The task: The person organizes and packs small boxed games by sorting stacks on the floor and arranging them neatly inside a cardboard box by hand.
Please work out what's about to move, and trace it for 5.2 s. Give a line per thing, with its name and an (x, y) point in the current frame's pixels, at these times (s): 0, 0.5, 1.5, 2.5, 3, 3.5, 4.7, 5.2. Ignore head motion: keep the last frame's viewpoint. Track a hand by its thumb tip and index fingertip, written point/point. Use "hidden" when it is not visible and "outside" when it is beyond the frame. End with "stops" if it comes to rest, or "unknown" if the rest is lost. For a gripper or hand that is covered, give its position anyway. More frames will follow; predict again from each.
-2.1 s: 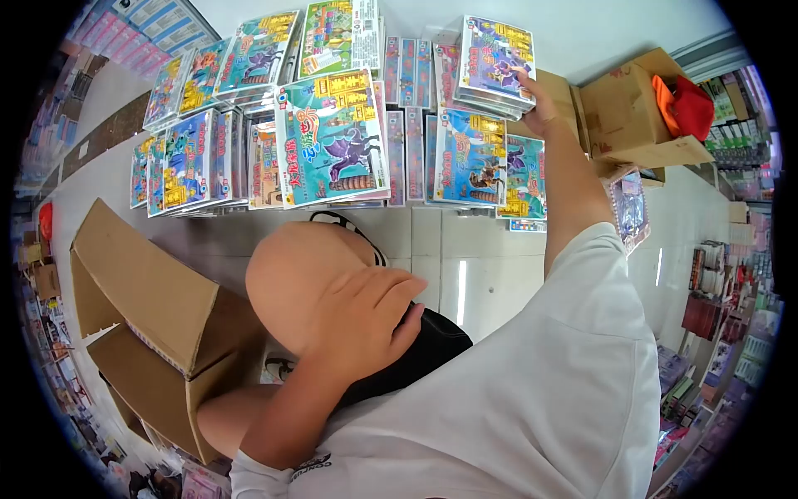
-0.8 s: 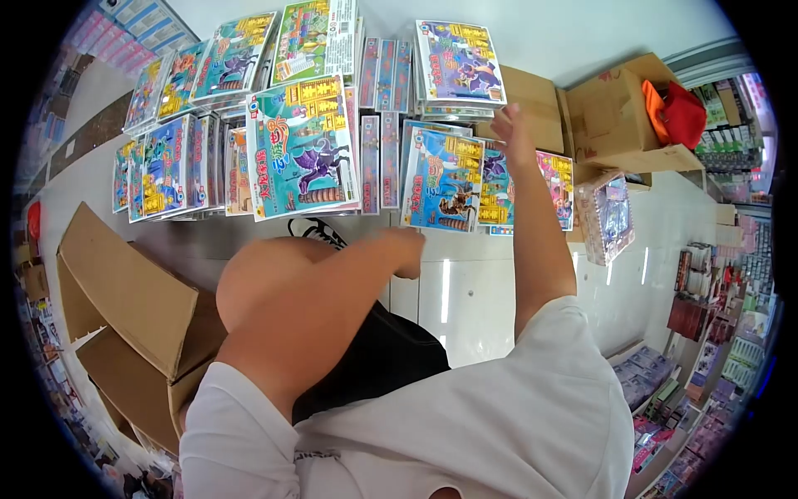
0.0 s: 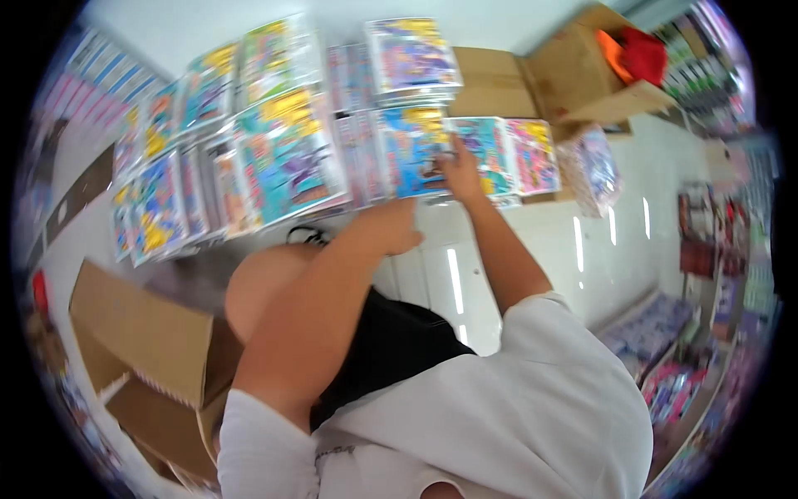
teal game box stack: hidden hidden (229, 384) (233, 379) (223, 385) (181, 420) (432, 491) (504, 423)
orange and lilac game box stack: hidden hidden (237, 418) (241, 418) (237, 420) (218, 439) (292, 495) (368, 449)
left hand: (418, 236)/(411, 210) (169, 422)/(160, 412) (251, 419)/(221, 398) (258, 416)/(220, 395) (254, 420)/(216, 398) (231, 441)/(192, 417) outside/(220, 442) (303, 485)/(319, 413)
right hand: (438, 158)/(449, 133) (357, 190)/(352, 159) (245, 390)/(221, 385) (254, 385)/(224, 390) (243, 391)/(215, 398) (193, 420)/(170, 426) outside/(497, 401) (572, 425)/(517, 365)

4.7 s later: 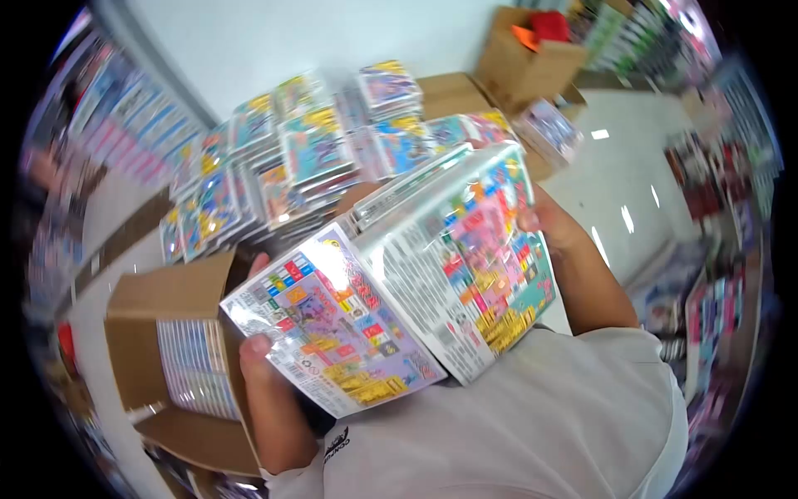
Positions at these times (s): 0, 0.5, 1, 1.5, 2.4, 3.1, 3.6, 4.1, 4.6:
teal game box stack: (459, 256) (518, 239) (554, 233) (553, 138) (490, 106) (484, 113) (482, 116) (482, 126) (478, 125)
orange and lilac game box stack: (334, 318) (407, 289) (442, 262) (419, 206) (392, 212) (360, 200) (377, 187) (380, 177) (401, 159)
left hand: (256, 339)/(280, 261) (348, 291)/(364, 262) (387, 287)/(406, 243) (366, 208)/(384, 185) (342, 216)/(351, 200) (282, 206)/(308, 185) (302, 192)/(334, 171) (309, 182)/(338, 166) (334, 159)/(352, 142)
right hand: (523, 205)/(469, 161) (558, 209)/(507, 210) (589, 199)/(545, 200) (577, 126)/(563, 127) (462, 121)/(466, 94) (503, 121)/(498, 134) (496, 127)/(492, 134) (501, 140)/(492, 145) (506, 123)/(505, 113)

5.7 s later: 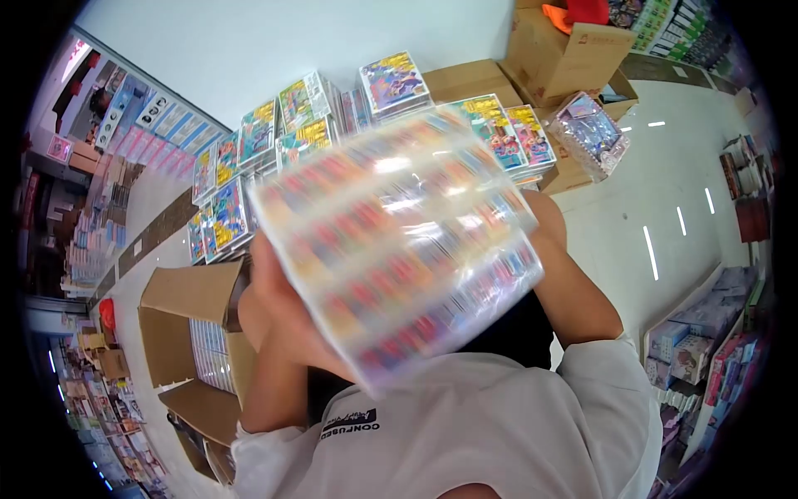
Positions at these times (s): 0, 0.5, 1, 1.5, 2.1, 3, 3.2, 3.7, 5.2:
teal game box stack: (486, 127) (486, 127) (486, 127) (486, 127) (486, 127) (483, 137) (483, 139) (476, 133) (468, 123)
orange and lilac game box stack: (397, 243) (426, 296) (435, 223) (415, 146) (397, 142) (407, 137) stops
left hand: (356, 333)/(308, 243) (408, 370)/(419, 380) (372, 280)/(386, 259) (361, 178)/(374, 158) (370, 154)/(383, 150) (383, 151)/(377, 150) (386, 157)/(386, 171) (387, 160)/(391, 163) (213, 377)/(213, 374)
right hand: (459, 221)/(431, 245) (457, 227)/(424, 249) (478, 190)/(442, 189) (431, 110)/(422, 116) (397, 139)/(413, 117) (493, 133)/(514, 117) (496, 146)/(518, 144) (487, 139)/(508, 135) (508, 118)/(499, 163)

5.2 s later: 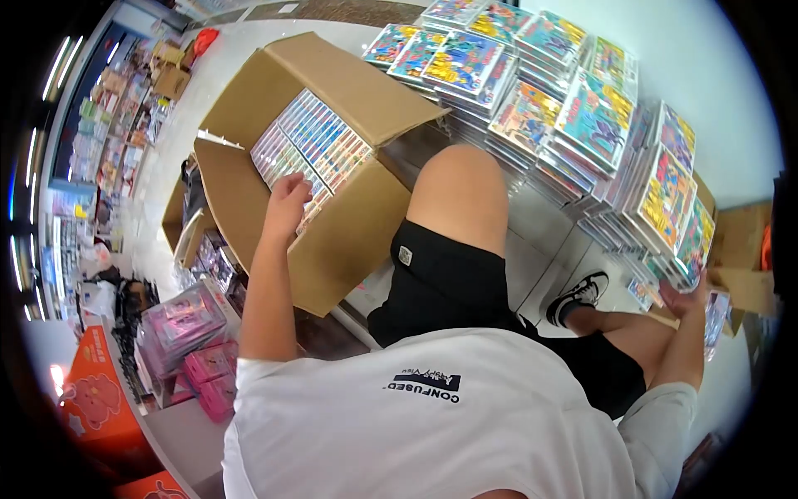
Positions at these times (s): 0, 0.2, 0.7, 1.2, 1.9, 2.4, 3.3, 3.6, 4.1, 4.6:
orange game box stack with blue plane cover: hidden hidden (361, 179) (361, 179) (360, 181) (365, 186) (377, 209) (385, 213) (384, 211) (364, 195)
left hand: (307, 181)/(301, 176) (328, 204)/(322, 197) (358, 210)/(348, 191) (338, 223)/(321, 188) (320, 232)/(303, 202) stops
right hand: (706, 264)/(671, 276) (713, 283)/(688, 299) (730, 295)/(728, 305) (445, 89)/(443, 64) (377, 187)/(352, 169) (374, 187)/(350, 169) (386, 200)/(366, 186) (380, 206)/(368, 192) (376, 208)/(376, 189) (359, 199)/(350, 194)

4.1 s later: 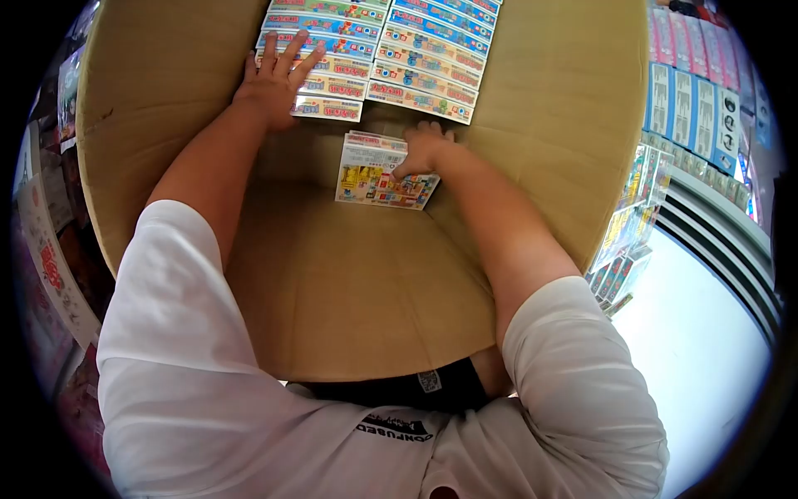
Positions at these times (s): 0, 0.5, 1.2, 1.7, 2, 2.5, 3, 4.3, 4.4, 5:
orange game box stack with red car cover: (314, 89) (314, 89) (314, 89) (314, 89) (314, 89) (305, 83) (308, 90) (305, 107) (311, 102) hidden
orange game box stack with blue plane cover: (389, 171) (401, 145) (417, 135) (413, 118) (411, 115) (415, 111) (414, 111) (711, 339) (689, 384) outside
right hand: (397, 182)/(410, 140) (400, 163)/(394, 133) (414, 147)/(407, 122) (408, 153)/(415, 85) (399, 150)/(418, 77) (405, 148)/(412, 76) (408, 144)/(404, 69) (658, 390)/(738, 390) (648, 416)/(705, 425) outside

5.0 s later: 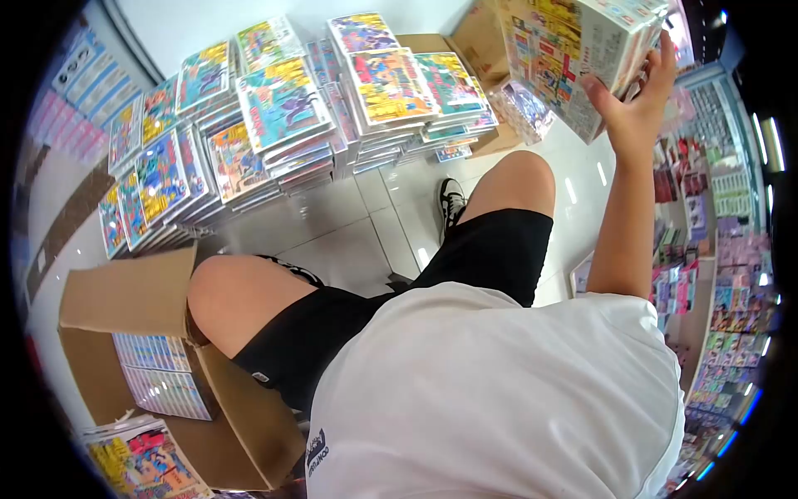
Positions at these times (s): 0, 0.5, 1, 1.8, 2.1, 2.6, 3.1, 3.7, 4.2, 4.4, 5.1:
orange game box stack with red car cover: (143, 462) (389, 185) (491, 174) (421, 58) (417, 53) stops
orange game box stack with blue plane cover: (580, 56) (616, 159) (571, 176) (550, 91) (547, 91) (542, 89) (582, 104) (549, 181) (569, 201) (553, 194) (580, 215)
left hand: (159, 453)/(134, 452) (352, 241)/(308, 177) (478, 177)/(448, 145) (400, 37)/(394, 50) (395, 32)/(390, 47) (388, 34)/(384, 49) (503, 91)/(527, 129) (543, 133)/(524, 138) (540, 171)/(501, 142) (540, 172)/(500, 142) (598, 212)/(555, 148)
right hand: (584, 75)/(658, 35) (657, 192)/(635, 162) (618, 175)/(579, 144) (584, 108)/(563, 90) (580, 105)/(558, 89) (575, 101)/(553, 84) (633, 148)/(589, 107) (561, 219)/(580, 202) (598, 217)/(613, 196) (680, 224)/(665, 202) (611, 216)/(565, 203)

